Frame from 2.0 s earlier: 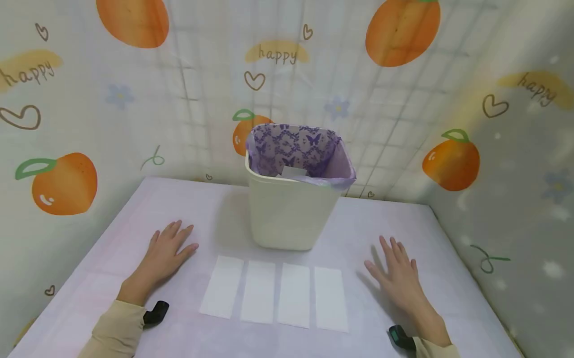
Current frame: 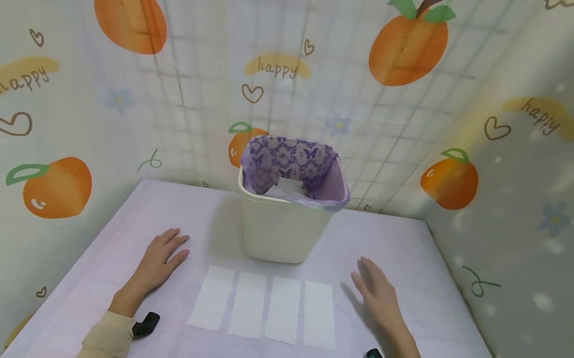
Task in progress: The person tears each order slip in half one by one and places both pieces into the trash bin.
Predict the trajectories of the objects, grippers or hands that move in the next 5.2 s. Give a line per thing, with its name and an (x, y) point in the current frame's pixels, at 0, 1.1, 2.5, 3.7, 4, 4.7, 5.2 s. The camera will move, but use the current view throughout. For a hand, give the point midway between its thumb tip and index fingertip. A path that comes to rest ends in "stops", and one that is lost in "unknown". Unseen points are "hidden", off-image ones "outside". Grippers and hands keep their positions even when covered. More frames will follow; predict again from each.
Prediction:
white paper order slip: (213, 297) (213, 297) (213, 297) (218, 294) (220, 293) (245, 292) (247, 296)
left hand: (211, 241) (211, 247) (239, 261) (234, 268) (235, 268) (243, 283) (254, 289)
right hand: (373, 261) (371, 270) (288, 291) (263, 294) (257, 308) (287, 285) (287, 284)

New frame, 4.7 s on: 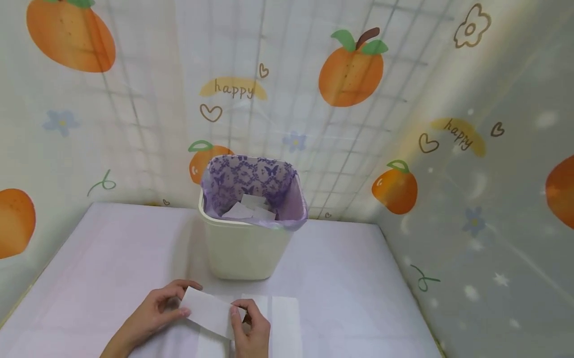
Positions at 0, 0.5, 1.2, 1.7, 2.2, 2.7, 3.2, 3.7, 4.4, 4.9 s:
white paper order slip: (212, 313) (213, 317) (217, 325) (220, 330) (231, 316) (243, 289) (249, 267) (252, 250) (253, 213) (256, 194)
left hand: (209, 304) (221, 308) (234, 310) (241, 311) (252, 296) (260, 269) (268, 253) (272, 236) (269, 197) (272, 181)
right hand: (254, 301) (254, 299) (250, 305) (249, 309) (258, 297) (266, 274) (275, 255) (281, 238) (283, 193) (282, 180)

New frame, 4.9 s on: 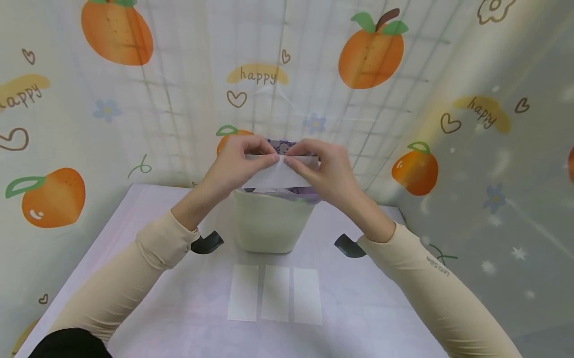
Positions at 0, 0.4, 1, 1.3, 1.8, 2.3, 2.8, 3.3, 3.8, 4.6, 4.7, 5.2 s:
white paper order slip: (281, 172) (285, 160) (287, 146) (285, 153) (292, 145) (265, 156) hidden hidden hidden hidden hidden hidden
left hand: (295, 160) (303, 148) (305, 134) (303, 139) (293, 146) (285, 142) (282, 142) (280, 147) (277, 153) (272, 158) (271, 159) (253, 160)
right hand: (304, 159) (311, 147) (313, 135) (313, 139) (329, 128) (332, 131) (333, 141) (347, 162) (358, 178) (354, 189) (354, 189) (363, 192)

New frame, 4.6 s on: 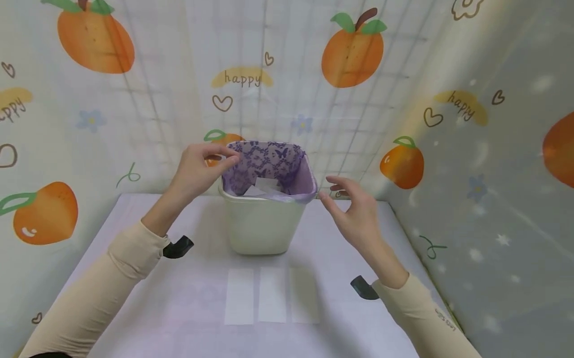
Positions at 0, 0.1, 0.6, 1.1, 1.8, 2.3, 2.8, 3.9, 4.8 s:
left hand: (258, 160) (257, 161) (240, 162) (222, 188) (229, 209) (235, 224) (240, 236) (258, 259) (264, 272)
right hand: (341, 186) (341, 186) (350, 189) (341, 207) (338, 224) (329, 235) (317, 243) (290, 268) (290, 271)

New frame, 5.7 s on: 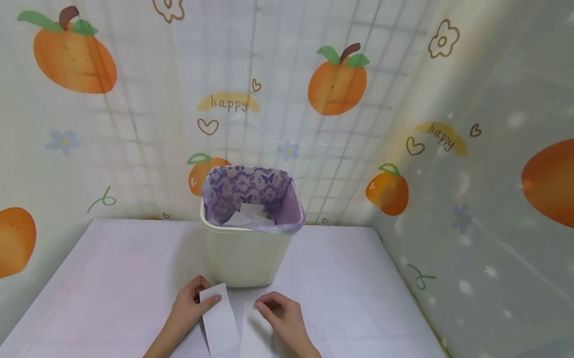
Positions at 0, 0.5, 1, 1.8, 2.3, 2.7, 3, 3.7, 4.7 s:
white paper order slip: (220, 318) (217, 311) (217, 310) (225, 314) (227, 316) (227, 318) (226, 319) (238, 317) (255, 299)
left hand: (237, 291) (236, 283) (233, 278) (241, 291) (245, 296) (246, 298) (247, 300) (258, 295) (276, 276)
right hand: (277, 298) (262, 290) (246, 296) (252, 296) (252, 296) (251, 298) (251, 300) (261, 296) (279, 277)

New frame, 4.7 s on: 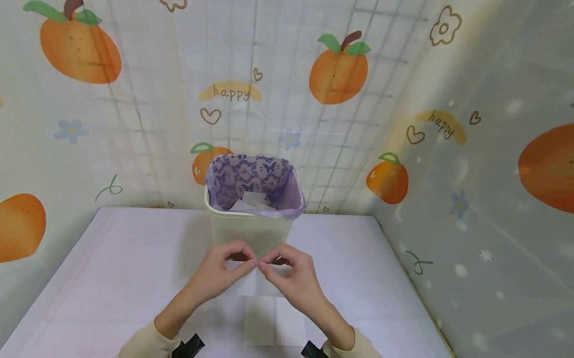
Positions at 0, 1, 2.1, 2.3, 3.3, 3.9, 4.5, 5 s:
white paper order slip: (257, 279) (260, 245) (265, 211) (265, 203) (260, 176) (263, 172) stops
left hand: (277, 259) (281, 227) (284, 193) (284, 185) (278, 159) (282, 153) (285, 156) (283, 158)
right hand: (280, 261) (285, 229) (290, 196) (289, 188) (284, 161) (288, 155) stops

